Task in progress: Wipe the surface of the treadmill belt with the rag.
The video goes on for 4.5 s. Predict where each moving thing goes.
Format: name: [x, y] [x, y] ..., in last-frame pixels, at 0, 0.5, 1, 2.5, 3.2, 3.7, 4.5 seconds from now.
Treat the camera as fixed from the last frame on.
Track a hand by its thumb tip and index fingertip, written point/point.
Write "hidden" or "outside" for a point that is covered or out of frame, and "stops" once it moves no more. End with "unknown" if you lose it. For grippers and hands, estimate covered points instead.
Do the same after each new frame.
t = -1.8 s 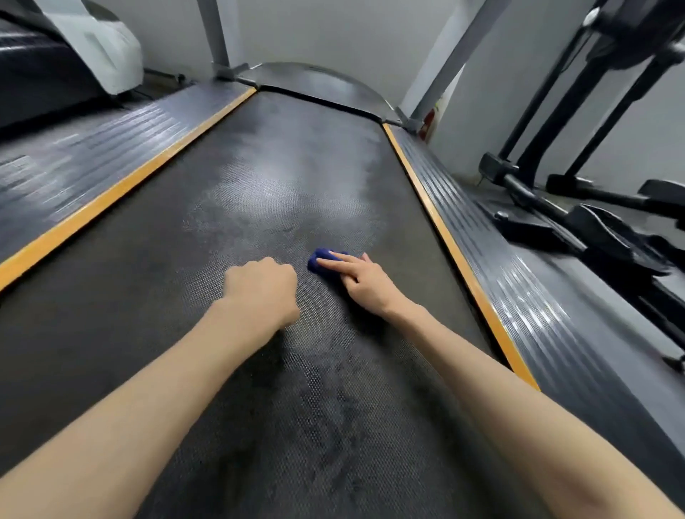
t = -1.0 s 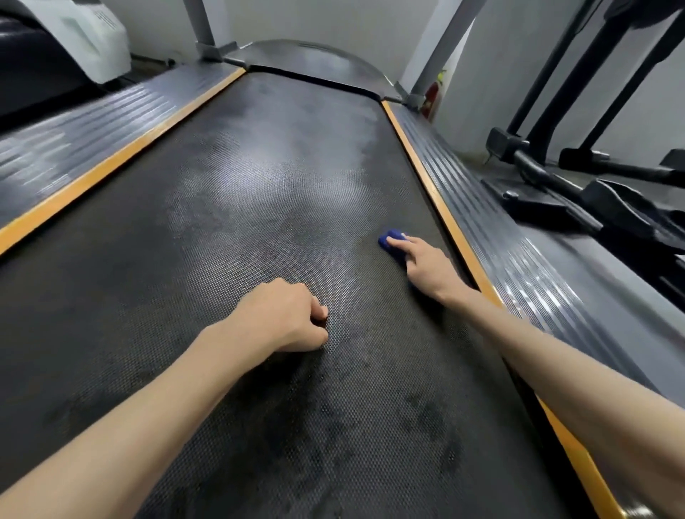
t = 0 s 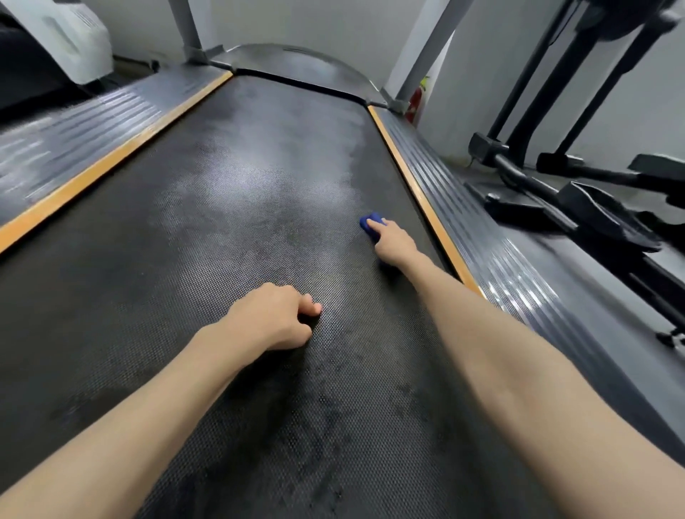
blue rag: [371, 225] [407, 293] [325, 315] [285, 261] [222, 244] [68, 278] [31, 271]
left hand: [312, 322]/[327, 301] [313, 320]/[327, 300] [215, 294]/[250, 280] [85, 344]/[138, 322] outside/[51, 335] outside/[60, 332] outside/[53, 330]
right hand: [383, 244]/[369, 222] [417, 314]/[401, 283] [363, 334]/[323, 305] [305, 284]/[276, 246] [248, 267]/[223, 236] [123, 292]/[58, 269] [88, 284]/[18, 262]

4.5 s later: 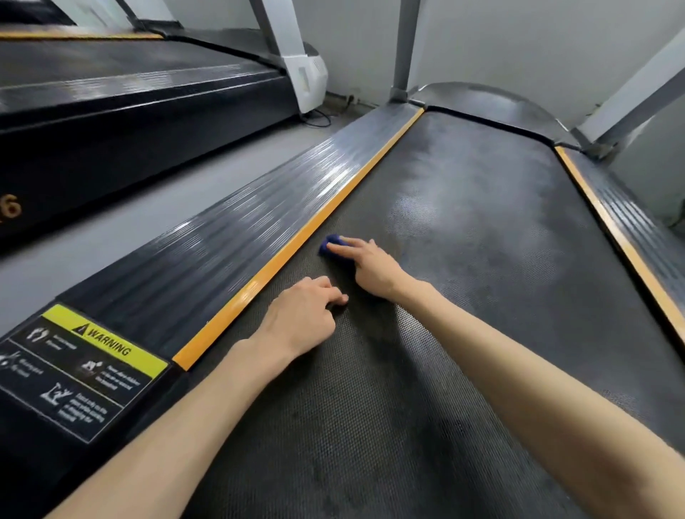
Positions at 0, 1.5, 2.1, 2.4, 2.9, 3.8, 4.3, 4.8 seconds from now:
blue rag: [333, 247] [401, 343] [538, 337] [521, 379] [518, 361] [486, 333] [497, 324] [611, 389]
left hand: [329, 300]/[352, 289] [333, 295]/[358, 294] [370, 318]/[392, 313] [383, 320]/[386, 319] [400, 318]/[397, 311] [418, 327]/[425, 322] [433, 324]/[434, 322] [504, 363]/[539, 346]
right hand: [361, 264]/[327, 240] [443, 375]/[401, 331] [572, 376]/[536, 325] [536, 397]/[515, 376] [539, 374]/[515, 340] [499, 338]/[486, 317] [516, 332]/[499, 309] [631, 408]/[609, 370]

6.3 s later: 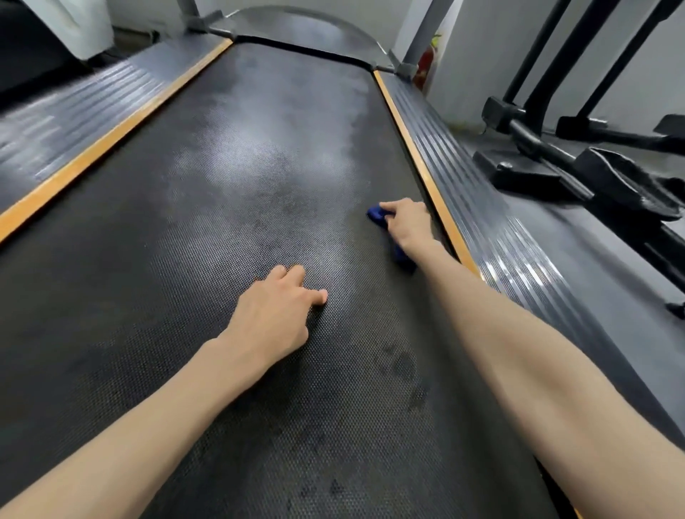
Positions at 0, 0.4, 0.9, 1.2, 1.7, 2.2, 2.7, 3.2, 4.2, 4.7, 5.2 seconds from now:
blue rag: [381, 218] [376, 213] [372, 220] [408, 239] [432, 305] [422, 311] [371, 289] [370, 318] [415, 348] [431, 324] [405, 327]
left hand: [308, 301]/[337, 279] [309, 301]/[335, 277] [316, 304]/[330, 282] [310, 301]/[331, 279] [306, 305]/[329, 283] [304, 306]/[326, 286] [302, 314]/[325, 290] [303, 315]/[320, 287] [300, 329]/[318, 301] [302, 417]/[332, 365] [301, 414]/[325, 362]
right hand: [387, 214]/[379, 205] [386, 206]/[379, 196] [383, 220]/[372, 209] [425, 235]/[412, 226] [433, 274]/[423, 264] [423, 280]/[413, 269] [382, 293]/[373, 278] [365, 292]/[354, 278] [433, 351]/[414, 311] [462, 330]/[441, 301] [429, 340]/[407, 307]

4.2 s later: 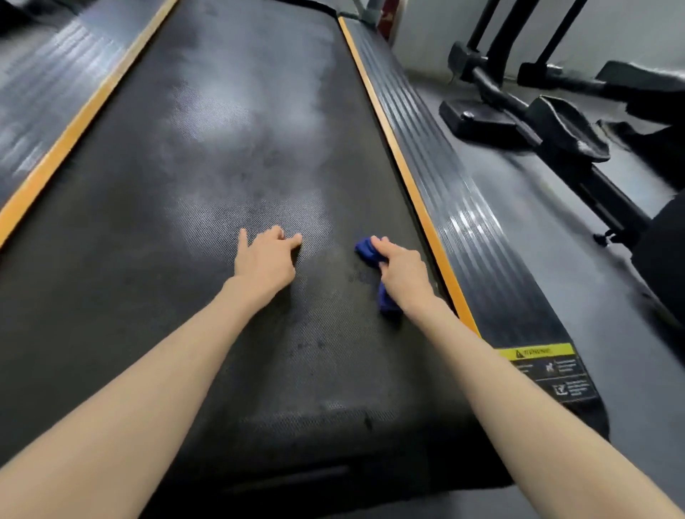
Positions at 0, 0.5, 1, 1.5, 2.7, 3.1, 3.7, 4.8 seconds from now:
blue rag: [375, 262] [387, 245] [367, 248] [363, 257] [374, 261] [383, 287] [344, 322] [381, 270]
left hand: [288, 253]/[300, 233] [295, 306]/[313, 275] [294, 305]/[309, 273] [288, 303]/[304, 285] [277, 350]/[297, 329] [274, 343]/[295, 327] [279, 336]/[290, 325] [270, 345]/[289, 326]
right hand: [387, 263]/[374, 236] [408, 247]/[394, 228] [384, 255]/[368, 233] [374, 267]/[364, 243] [385, 260]/[373, 249] [380, 267]/[379, 257] [338, 320]/[331, 301] [386, 266]/[376, 244]

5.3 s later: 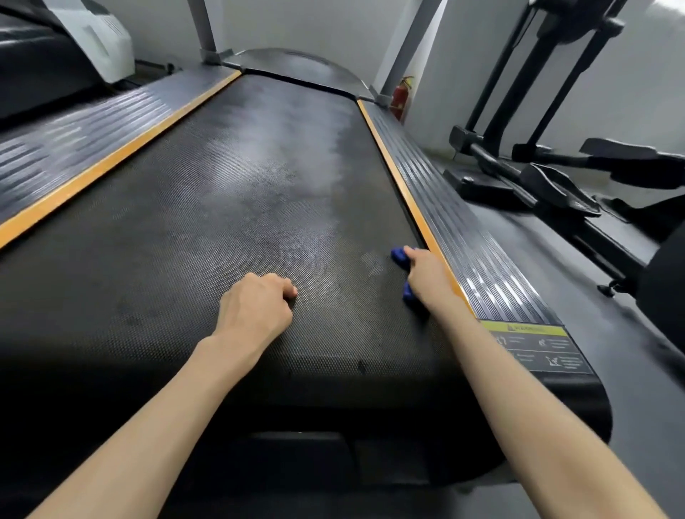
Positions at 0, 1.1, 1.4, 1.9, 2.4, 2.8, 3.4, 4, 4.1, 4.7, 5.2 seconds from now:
blue rag: [404, 263] [355, 295] [377, 261] [351, 282] [351, 275] [324, 250] [198, 259] [213, 214] [158, 247] [142, 205] [201, 205]
left hand: [281, 293]/[297, 284] [279, 300]/[298, 285] [277, 300]/[296, 286] [280, 296]/[297, 282] [278, 300]/[297, 284] [215, 279]/[234, 267] [115, 273]/[131, 267] [108, 271]/[134, 261] [109, 269]/[130, 262] [123, 255]/[128, 257] [124, 266]/[138, 265]
right hand: [415, 268]/[406, 250] [381, 304]/[354, 275] [390, 271]/[374, 242] [376, 288]/[346, 267] [374, 280]/[349, 256] [340, 261]/[326, 236] [233, 265]/[193, 245] [231, 223]/[215, 202] [193, 248]/[152, 235] [170, 212]/[140, 195] [215, 216]/[195, 201]

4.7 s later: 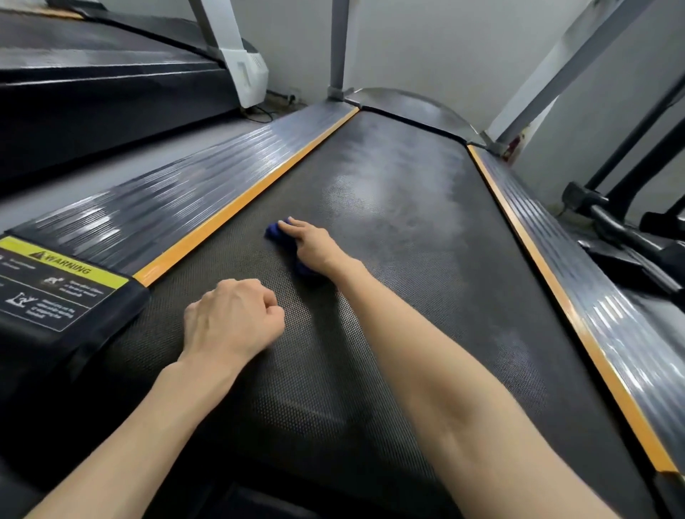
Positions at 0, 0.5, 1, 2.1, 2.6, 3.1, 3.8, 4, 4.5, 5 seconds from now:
blue rag: [281, 235] [333, 244] [453, 269] [348, 238] [258, 244] [201, 279] [270, 302] [332, 262] [317, 269] [179, 326]
left hand: [277, 296]/[277, 296] [276, 308]/[284, 306] [269, 318]/[290, 303] [229, 324]/[272, 320] [173, 327]/[201, 311] [180, 322]/[200, 318] [178, 332]/[200, 321] [182, 330]/[200, 320] [179, 343]/[204, 317] [78, 357]/[130, 301]
right hand: [304, 246]/[281, 225] [345, 258]/[327, 239] [457, 286]/[459, 276] [357, 253]/[356, 237] [282, 252]/[257, 227] [237, 283]/[194, 261] [309, 305]/[264, 280] [352, 280]/[327, 245] [335, 286]/[320, 248] [211, 349]/[166, 301]

